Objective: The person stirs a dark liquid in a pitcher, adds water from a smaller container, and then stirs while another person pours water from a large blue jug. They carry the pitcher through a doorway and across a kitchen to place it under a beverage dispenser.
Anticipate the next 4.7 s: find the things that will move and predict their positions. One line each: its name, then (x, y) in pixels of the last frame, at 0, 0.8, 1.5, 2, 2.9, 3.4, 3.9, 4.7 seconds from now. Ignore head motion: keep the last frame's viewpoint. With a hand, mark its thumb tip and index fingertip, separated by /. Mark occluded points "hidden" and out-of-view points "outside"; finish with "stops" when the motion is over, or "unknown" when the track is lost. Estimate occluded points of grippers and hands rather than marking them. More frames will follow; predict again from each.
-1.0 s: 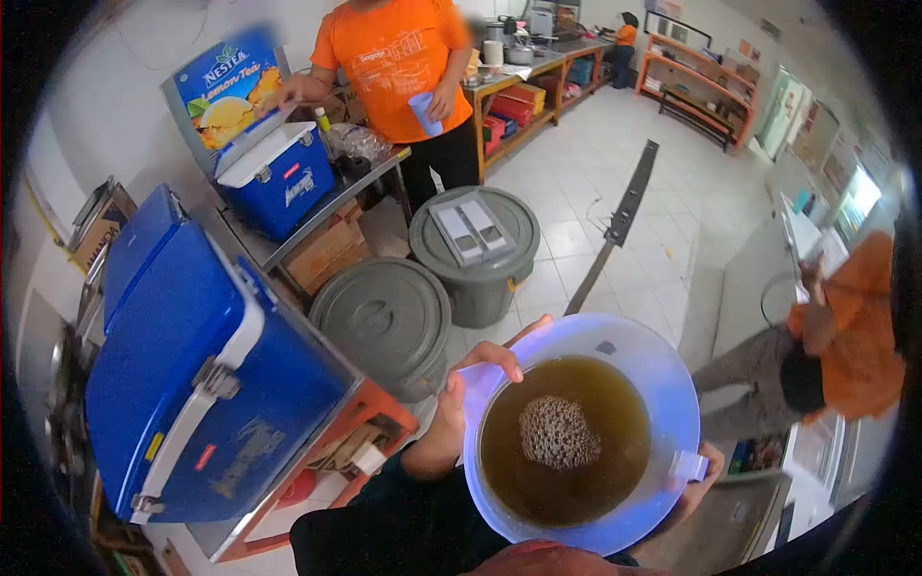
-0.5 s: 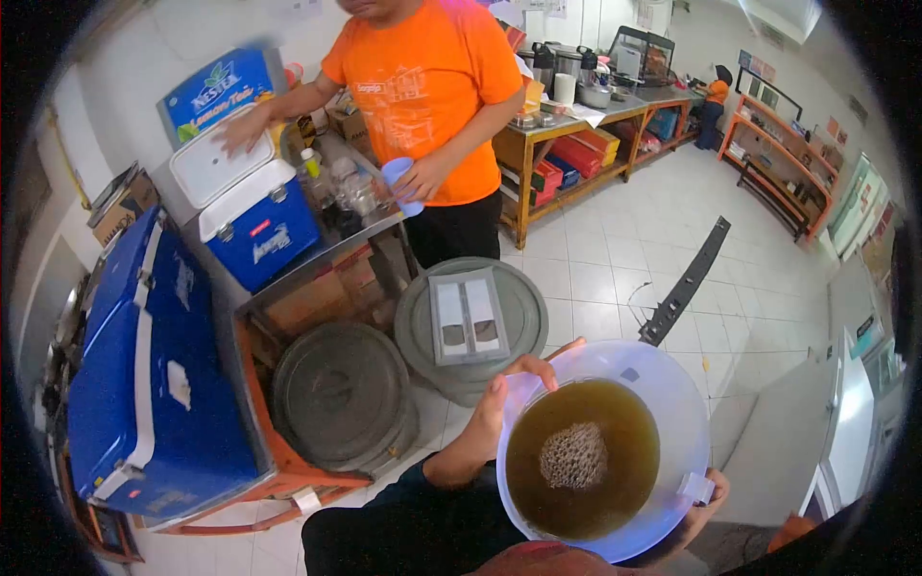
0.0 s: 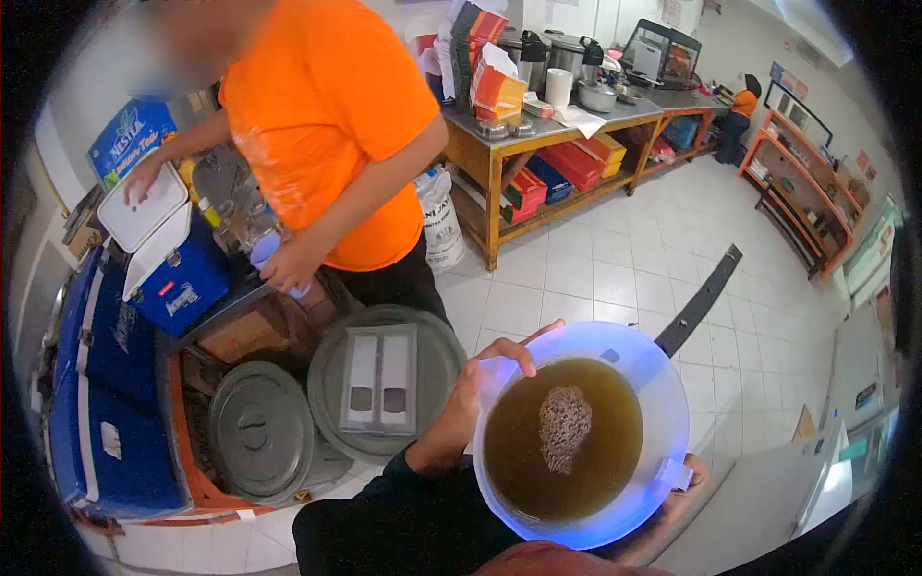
translucent plastic pitcher: (579, 435) (625, 146) (556, 88) (509, 86) (366, 97) (290, 108) (267, 129) (261, 133)
left hand: (465, 355)/(530, 371) (576, 110)/(593, 122) (527, 74)/(531, 77) (486, 90)/(483, 91) (325, 98)/(336, 98) (251, 119)/(264, 113) (234, 133)/(242, 132) (225, 144)/(224, 153)
right hand: (649, 478)/(677, 463) (663, 164)/(673, 160) (577, 94)/(578, 87) (519, 81)/(515, 76) (395, 94)/(396, 88) (317, 100)/(324, 102) (293, 125)/(296, 123) (292, 120)/(289, 129)

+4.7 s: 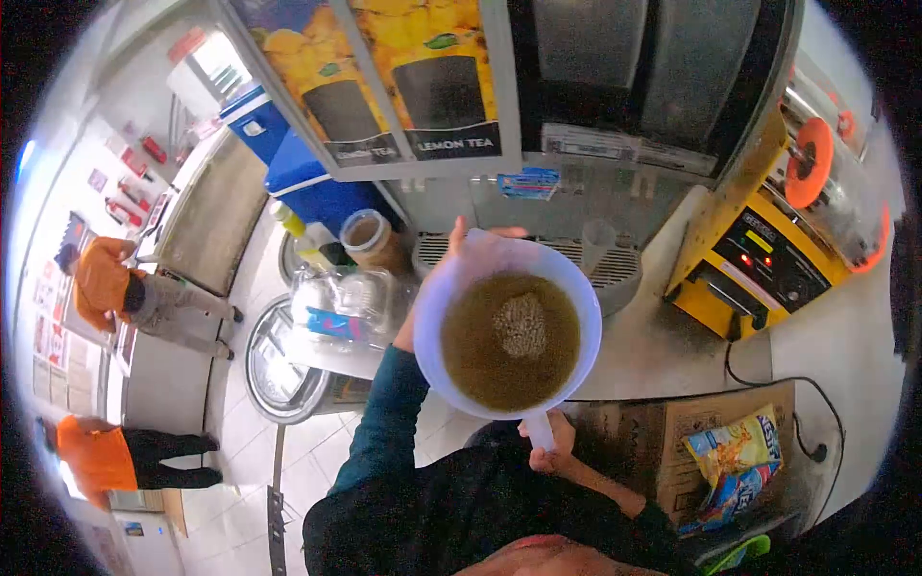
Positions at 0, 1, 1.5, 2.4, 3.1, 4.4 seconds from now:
translucent plastic pitcher: (507, 331) (456, 322) (453, 325) (456, 325) (460, 314) (365, 266)
left hand: (428, 209)/(464, 210) (414, 442)/(394, 397) (410, 422)/(401, 411) (418, 409)/(414, 412) (421, 431)/(415, 420) (262, 474)/(247, 399)
right hand: (527, 447)/(524, 426) (439, 447)/(433, 435) (564, 273)/(530, 254) (319, 395)/(313, 421) (303, 302)/(302, 321) (543, 308)/(513, 284)

